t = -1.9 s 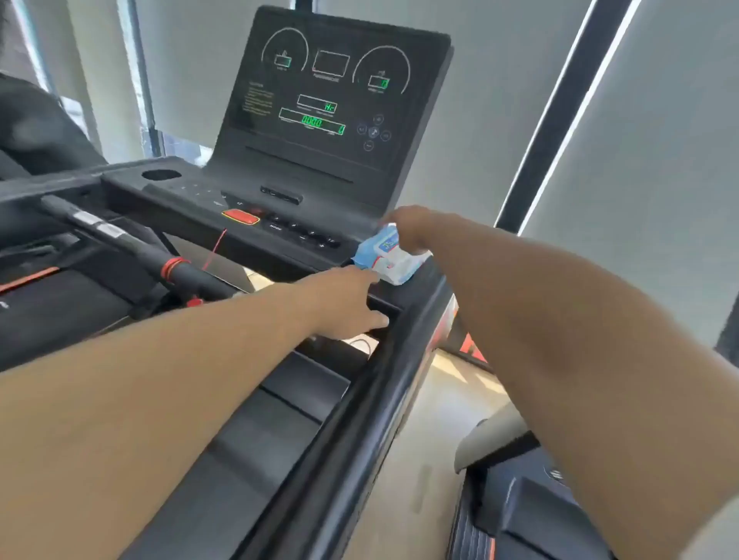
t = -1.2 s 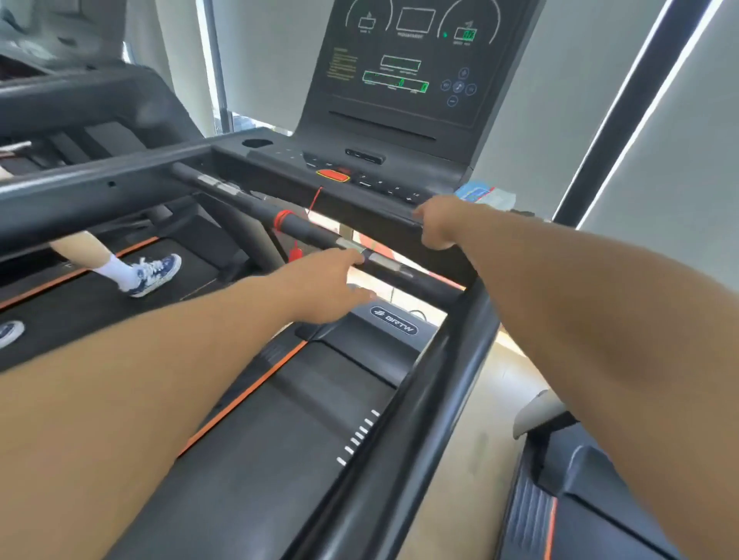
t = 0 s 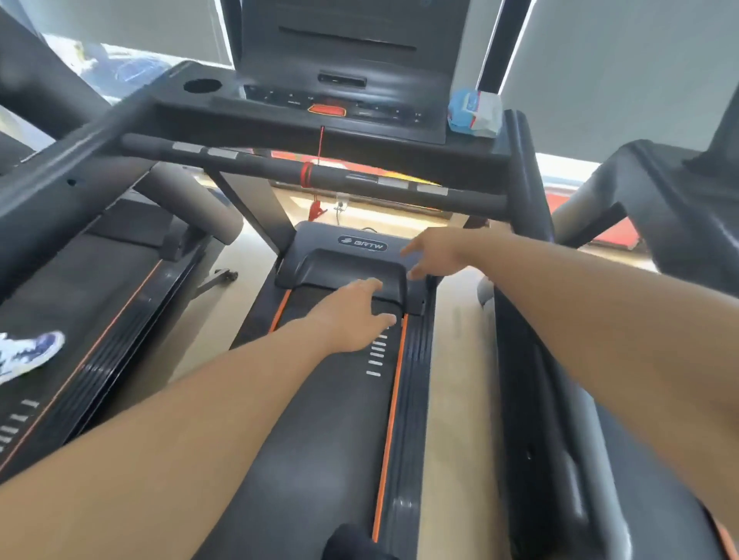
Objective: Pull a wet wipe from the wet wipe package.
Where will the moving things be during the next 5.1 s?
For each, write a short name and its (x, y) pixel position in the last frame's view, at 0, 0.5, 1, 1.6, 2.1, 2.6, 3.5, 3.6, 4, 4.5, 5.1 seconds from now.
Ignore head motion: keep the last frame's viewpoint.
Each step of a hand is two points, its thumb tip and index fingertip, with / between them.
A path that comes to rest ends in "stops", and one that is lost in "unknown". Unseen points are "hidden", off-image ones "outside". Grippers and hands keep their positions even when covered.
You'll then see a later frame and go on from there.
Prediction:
blue and white wet wipe package: (475, 113) (475, 113) (475, 113) (471, 109) (472, 113) (485, 107) (485, 121) (488, 123) (495, 130) (502, 111) (498, 117)
left hand: (394, 313)/(381, 278) (378, 199)/(376, 168) (378, 134)/(386, 114) (450, 111)/(452, 99) (464, 119)/(466, 92) (480, 123)/(485, 82) (487, 123)/(500, 101) (485, 126)/(501, 104) (480, 131)/(512, 105) (480, 126)/(508, 99) (477, 127)/(491, 115)
right hand: (407, 270)/(404, 246) (403, 202)/(407, 184) (409, 136)/(416, 131) (467, 102)/(491, 102) (463, 109)/(496, 111) (479, 116)/(495, 107) (494, 116)/(498, 115) (496, 120)/(503, 116) (500, 122)/(512, 125) (484, 114)/(486, 119) (499, 110)/(506, 118)

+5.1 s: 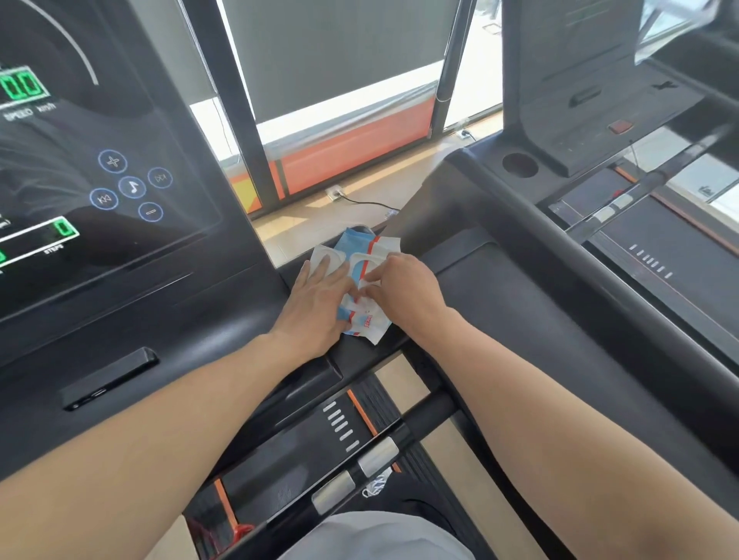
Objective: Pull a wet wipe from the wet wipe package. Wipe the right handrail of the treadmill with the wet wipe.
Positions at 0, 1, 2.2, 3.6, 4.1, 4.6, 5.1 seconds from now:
blue and white wet wipe package: (361, 283) (365, 283) (363, 291) (316, 282) stops
white wet wipe: hidden hidden hidden (398, 301) (436, 328) (444, 342) (430, 302)
left hand: (353, 317)/(357, 291) (350, 315)/(359, 267) (370, 324)/(312, 240) (371, 262)/(374, 291) (434, 317)/(423, 316) (429, 288)/(455, 304) (410, 285)/(407, 285)
right hand: (360, 280)/(367, 271) (375, 255)/(369, 265) (369, 263)/(392, 261) (417, 287)/(408, 279) (441, 270)/(433, 305) (433, 321)/(435, 275) (449, 281)/(463, 258)

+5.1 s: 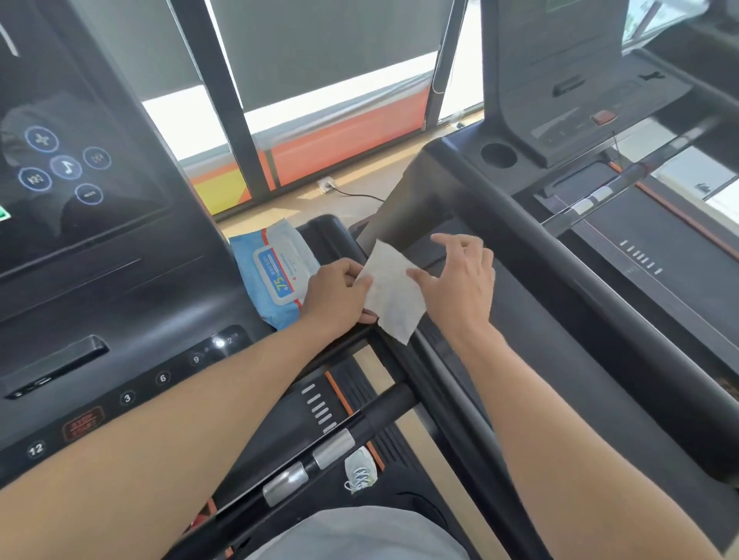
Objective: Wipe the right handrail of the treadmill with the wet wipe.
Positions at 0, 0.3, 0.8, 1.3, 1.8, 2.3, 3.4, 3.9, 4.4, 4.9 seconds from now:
blue and white wet wipe package: (276, 271) (276, 271) (279, 262) (280, 267) (280, 266) (283, 266) (276, 261) (273, 246) (268, 245) (277, 257)
white wet wipe: (393, 291) (365, 273) (350, 279) (335, 258) (325, 241) (353, 311) (353, 316) (290, 308) (290, 308) (349, 277)
left hand: (371, 274)/(369, 274) (353, 270)/(351, 260) (323, 270)/(301, 232) (320, 272)/(298, 234) (320, 272)/(299, 235) (300, 286)/(301, 257) (278, 288)/(286, 289) (261, 251)/(264, 260) (260, 256)/(262, 261) (291, 299)/(281, 284)
right hand: (412, 271)/(427, 247) (375, 287)/(377, 280) (349, 270)/(371, 258) (343, 279)/(335, 254) (329, 264)/(319, 238) (353, 334)/(363, 295) (349, 323)/(372, 291) (289, 335)/(291, 297) (293, 328)/(292, 292) (345, 283)/(364, 256)

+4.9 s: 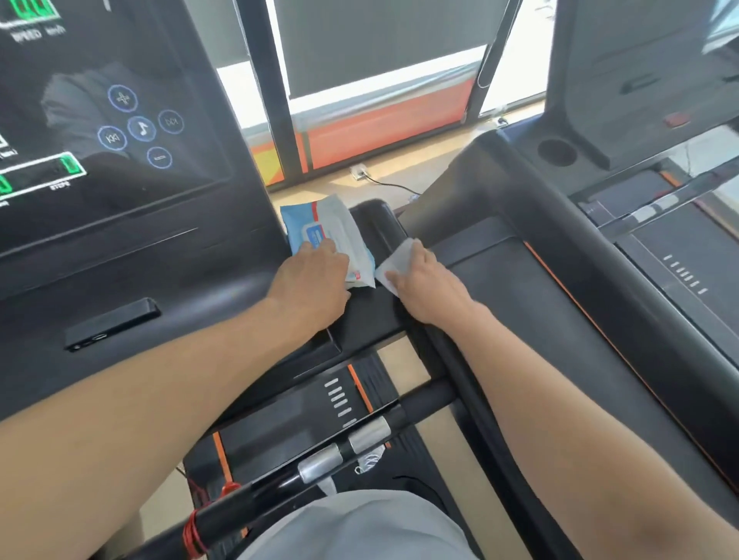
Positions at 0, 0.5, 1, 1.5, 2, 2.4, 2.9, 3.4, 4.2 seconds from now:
white wet wipe: (396, 267) (432, 319) (424, 308) (476, 417) (433, 322) (478, 381) (530, 497) (458, 385) (534, 487)
left hand: (339, 282)/(329, 267) (375, 291)/(359, 243) (400, 337)/(413, 298) (429, 396)/(421, 368) (412, 383)/(409, 388) (411, 378)/(403, 373) (498, 506)/(479, 462) (427, 452)/(443, 437) (506, 514)/(509, 513)
right hand: (393, 272)/(413, 246) (426, 320)/(445, 290) (410, 335)/(428, 279) (463, 429)/(492, 373) (406, 325)/(442, 279) (464, 373)/(466, 375) outside/(522, 481) (453, 388)/(470, 337) (533, 489)/(529, 461)

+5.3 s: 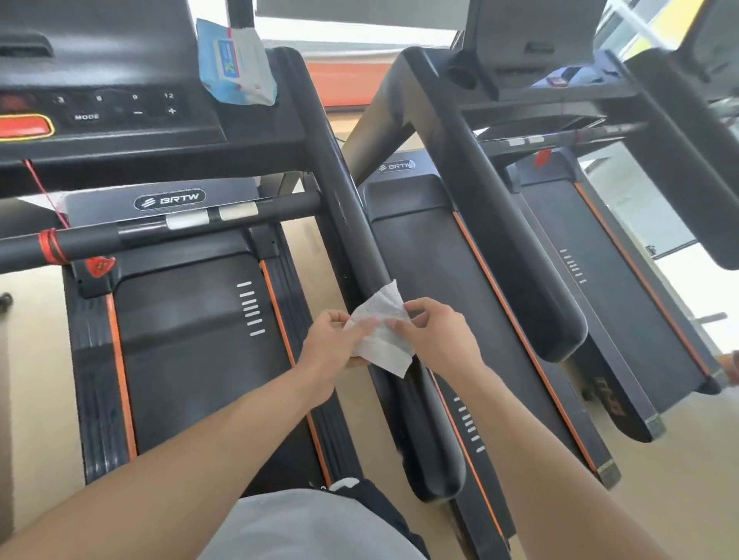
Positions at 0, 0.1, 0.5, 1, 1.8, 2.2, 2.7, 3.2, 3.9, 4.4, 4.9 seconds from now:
white wet wipe: (382, 329) (382, 328) (375, 323) (378, 313) (366, 323) (374, 320) (379, 331) (356, 255) (338, 217) (333, 271) (339, 297)
left hand: (375, 320)/(357, 324) (383, 338)/(357, 328) (345, 353)/(340, 331) (366, 325)/(359, 332) (359, 370)/(354, 334) (365, 332)/(367, 348) (374, 391)/(363, 370) (338, 335)/(336, 320) (313, 301)/(316, 287) (307, 297)/(312, 283) (309, 322)/(315, 307)
right hand: (393, 316)/(402, 307) (389, 315)/(404, 306) (384, 307)/(400, 299) (382, 305)/(402, 297) (383, 306)/(401, 299) (381, 306)/(398, 298) (366, 321)/(414, 279) (354, 232)/(375, 251) (322, 208)/(358, 196) (337, 291)/(326, 257) (341, 315)/(331, 283)

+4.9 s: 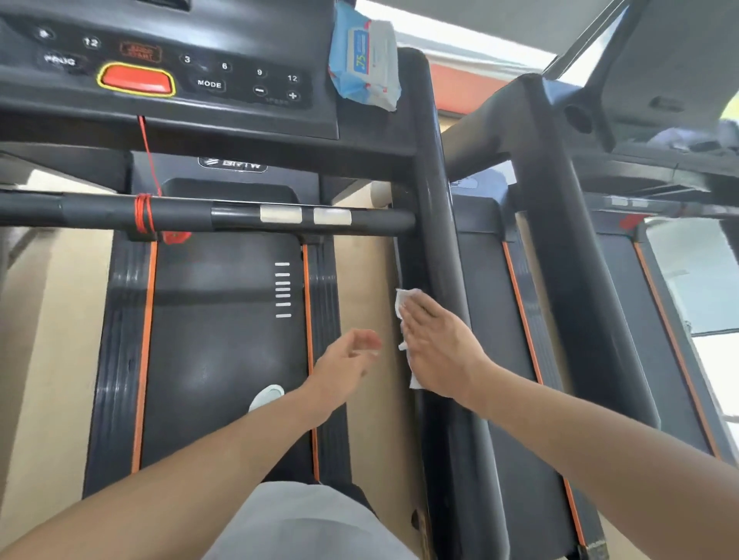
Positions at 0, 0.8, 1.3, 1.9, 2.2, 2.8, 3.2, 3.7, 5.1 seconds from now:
white wet wipe: (408, 331) (472, 506) (454, 380) (445, 256) (464, 346) (486, 550) (482, 540) (461, 469) (435, 306)
left hand: (374, 352)/(383, 338) (450, 486)/(445, 460) (429, 395)/(428, 370) (424, 305)/(421, 281) (438, 338)/(425, 306) (478, 542)/(456, 488) outside/(430, 539) (430, 539)/(419, 493) (369, 402)/(369, 378)
right hand: (406, 352)/(400, 312) (452, 530)/(500, 475) (435, 397)/(485, 356) (463, 232)/(448, 254) (477, 328)/(462, 332) (495, 550)/(498, 497) outside/(511, 521) (458, 459)/(493, 435) (420, 305)/(488, 266)

